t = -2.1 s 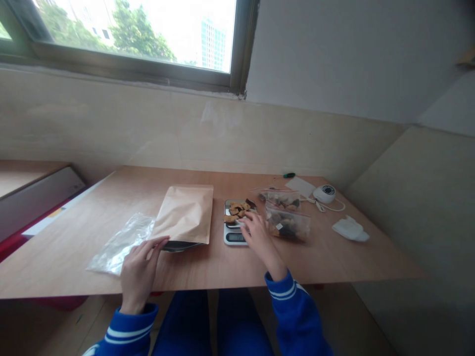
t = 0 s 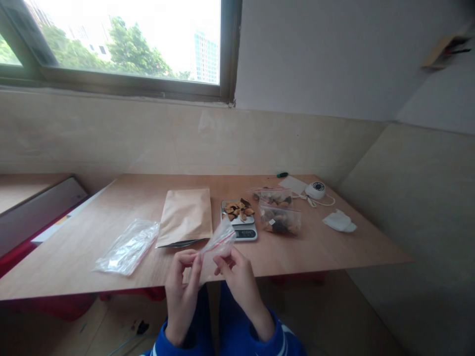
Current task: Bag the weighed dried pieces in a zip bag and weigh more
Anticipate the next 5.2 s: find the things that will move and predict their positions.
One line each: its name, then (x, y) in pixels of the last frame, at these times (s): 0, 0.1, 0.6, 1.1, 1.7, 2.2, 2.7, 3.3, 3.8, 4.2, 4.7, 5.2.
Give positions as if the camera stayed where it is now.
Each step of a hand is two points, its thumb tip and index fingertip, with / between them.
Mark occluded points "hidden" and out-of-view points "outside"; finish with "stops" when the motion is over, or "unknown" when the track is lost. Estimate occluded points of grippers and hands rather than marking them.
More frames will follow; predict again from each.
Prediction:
clear zip bag with red seal: (217, 245) (202, 251) (197, 242) (208, 232) (210, 229) (206, 232) (208, 230) (210, 227) (210, 230) (211, 232) (208, 243) (215, 252)
small bunch of dried pieces: (248, 212) (248, 212) (247, 212) (245, 213) (213, 224) (208, 235) (209, 234) (211, 232) hidden hidden hidden hidden
handful of brown dried pieces: (232, 212) (232, 212) (232, 212) (232, 212) (232, 212) (231, 211) (234, 214) (231, 206) (217, 227) (216, 231) (219, 237) (221, 257)
left hand: (197, 257)/(197, 261) (176, 255)/(175, 260) (188, 248)/(189, 247) (198, 234)/(195, 244) (201, 233)/(202, 237) (195, 235)/(196, 242) (197, 232)/(197, 240) (200, 228)/(200, 236) (200, 232)/(201, 236) (203, 237)/(203, 235) (220, 254)/(207, 229) (198, 245)/(211, 229)
right hand: (215, 254)/(217, 262) (222, 252)/(223, 263) (241, 216)/(244, 204) (245, 215)/(241, 208) (207, 230)/(211, 212) (225, 217)/(228, 205) (230, 221)/(229, 213) (232, 212)/(230, 209) (218, 241)/(215, 232) (217, 238)/(207, 225) (211, 251)/(204, 226) (236, 226)/(234, 215)

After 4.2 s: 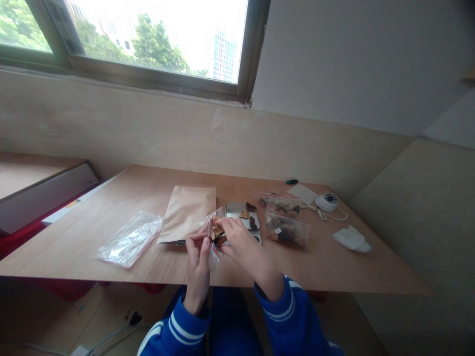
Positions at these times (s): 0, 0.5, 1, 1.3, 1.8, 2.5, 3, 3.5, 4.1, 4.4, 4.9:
clear zip bag with red seal: (216, 236) (212, 248) (218, 258) (222, 248) (202, 256) (216, 264) (215, 261) (218, 257) (222, 265) (227, 263) (224, 271)
handful of brown dried pieces: (220, 234) (223, 242) (223, 264) (227, 252) (207, 263) (218, 269) (218, 267) (222, 263) (226, 271) (229, 274) (225, 279)
tan and dark dried piece: (246, 216) (246, 216) (246, 216) (246, 216) (244, 216) (245, 216) (240, 210) (224, 241) hidden hidden hidden
left hand: (206, 239)/(205, 237) (222, 261)/(210, 232) (200, 248)/(215, 232) (216, 252)/(218, 231) (176, 246)/(190, 239) (203, 254)/(211, 246) (203, 252)/(210, 247) (209, 247)/(215, 238) (211, 255)/(218, 243) (195, 254)/(214, 244) (196, 262)/(212, 255)
right hand: (220, 242)/(211, 227) (213, 256)/(209, 229) (241, 233)/(240, 220) (236, 237)/(235, 229) (246, 219)/(242, 212) (248, 214)/(244, 214) (247, 207)/(243, 206) (229, 235)/(220, 236) (226, 242)/(219, 228) (257, 211)/(247, 208) (251, 211)/(249, 208)

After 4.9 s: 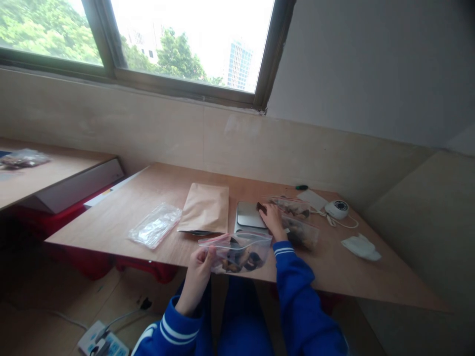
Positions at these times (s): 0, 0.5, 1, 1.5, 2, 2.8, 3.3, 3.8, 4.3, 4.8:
clear zip bag with red seal: (238, 255) (232, 254) (229, 254) (231, 249) (245, 247) (238, 254) (240, 256) (243, 258) (235, 255) (239, 256)
dark curled dried piece: (260, 207) (235, 231) (232, 244) hidden hidden hidden hidden hidden hidden hidden
left hand: (216, 244)/(228, 242) (217, 242)/(225, 239) (215, 245)/(224, 247) (197, 245)/(217, 232) (226, 227)/(232, 225) (205, 237)/(210, 239) (210, 238)/(210, 241) (212, 239)/(212, 241) (211, 237)/(211, 242) (218, 238)/(217, 239)
right hand: (262, 210)/(260, 207) (240, 223)/(236, 224) (236, 235)/(226, 241) (256, 233)/(251, 218) (264, 236)/(255, 235) (270, 238)/(256, 241) (274, 241)/(267, 244) (279, 243)/(273, 246) (262, 240)/(257, 236) (263, 241)/(258, 241)

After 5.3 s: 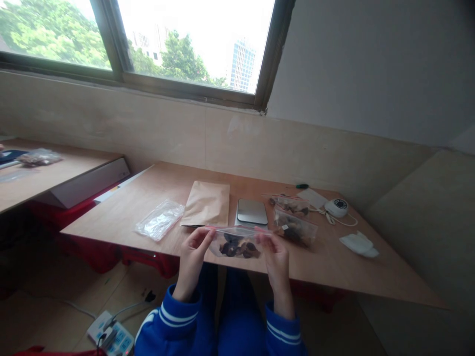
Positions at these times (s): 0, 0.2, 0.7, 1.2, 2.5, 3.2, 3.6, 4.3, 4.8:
clear zip bag with red seal: (237, 244) (236, 244) (239, 244) (236, 244) (233, 251) (232, 251) (232, 253) (227, 258) (226, 260)
handful of brown dried pieces: (239, 249) (239, 249) (241, 248) (239, 247) (235, 255) (233, 254) (234, 256) (228, 261) (227, 264)
left hand: (214, 231)/(216, 232) (214, 231)/(216, 232) (217, 232)/(218, 232) (214, 232)/(216, 234) (216, 238)/(214, 238) (220, 239)/(220, 238) (220, 240)/(220, 242) (219, 243)/(219, 245) (222, 245)/(223, 247)
right hand: (261, 234)/(256, 231) (259, 235)/(259, 236) (262, 236)/(261, 237) (260, 233)/(259, 234) (254, 238)/(254, 243) (249, 240)/(247, 246) (248, 240)/(248, 246) (240, 244)/(241, 250) (235, 255)/(231, 250)

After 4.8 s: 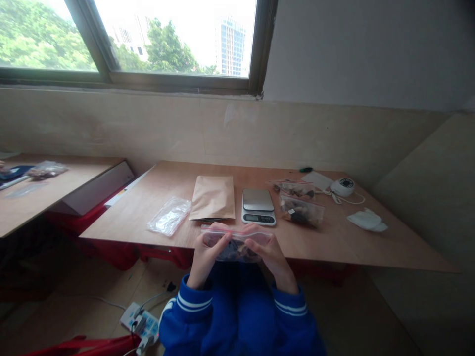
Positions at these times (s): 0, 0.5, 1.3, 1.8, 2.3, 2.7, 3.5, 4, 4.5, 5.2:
brown kraft paper pouch: (213, 199) (213, 199) (213, 199) (213, 199) (213, 199) (214, 198) (222, 201) (219, 208) (218, 203) (219, 199)
clear zip bag with red seal: (237, 246) (238, 243) (240, 239) (306, 232) (302, 230) (300, 215) (302, 222) stops
handful of brown dried pieces: (237, 250) (238, 248) (242, 242) (302, 235) (298, 231) (298, 216) (304, 224) stops
left hand: (231, 233)/(232, 235) (234, 231)/(234, 232) (228, 226)/(234, 228) (194, 221)/(201, 225) (204, 226)/(204, 223) (209, 220)/(210, 210) (220, 212)/(221, 206) (226, 229)/(229, 221) (217, 213)/(217, 208) (217, 208)/(218, 205)
right hand: (245, 241)/(241, 237) (242, 231)/(241, 233) (249, 224)/(249, 224) (310, 220)/(332, 218) (292, 227)/(303, 225) (291, 216)/(304, 212) (222, 220)/(219, 220) unknown

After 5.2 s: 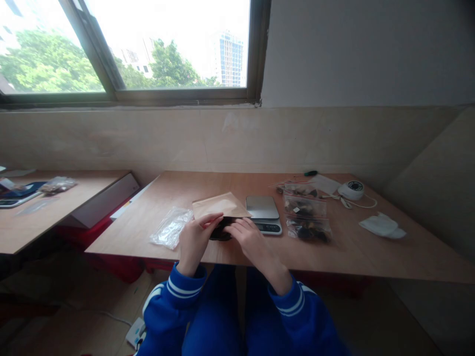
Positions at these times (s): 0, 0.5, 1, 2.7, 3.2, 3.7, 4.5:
curled brown dried pieces: hidden (231, 230) (256, 222) (265, 204) stops
left hand: (219, 219)/(220, 216) (220, 221)/(221, 218) (217, 219)/(218, 217) (216, 219)/(216, 215) (219, 239)/(221, 232) (217, 233)/(218, 229) (212, 224)/(212, 221)
right hand: (239, 234)/(222, 230) (245, 233)/(226, 227) (262, 222)/(252, 216) (221, 238)/(212, 232) unknown

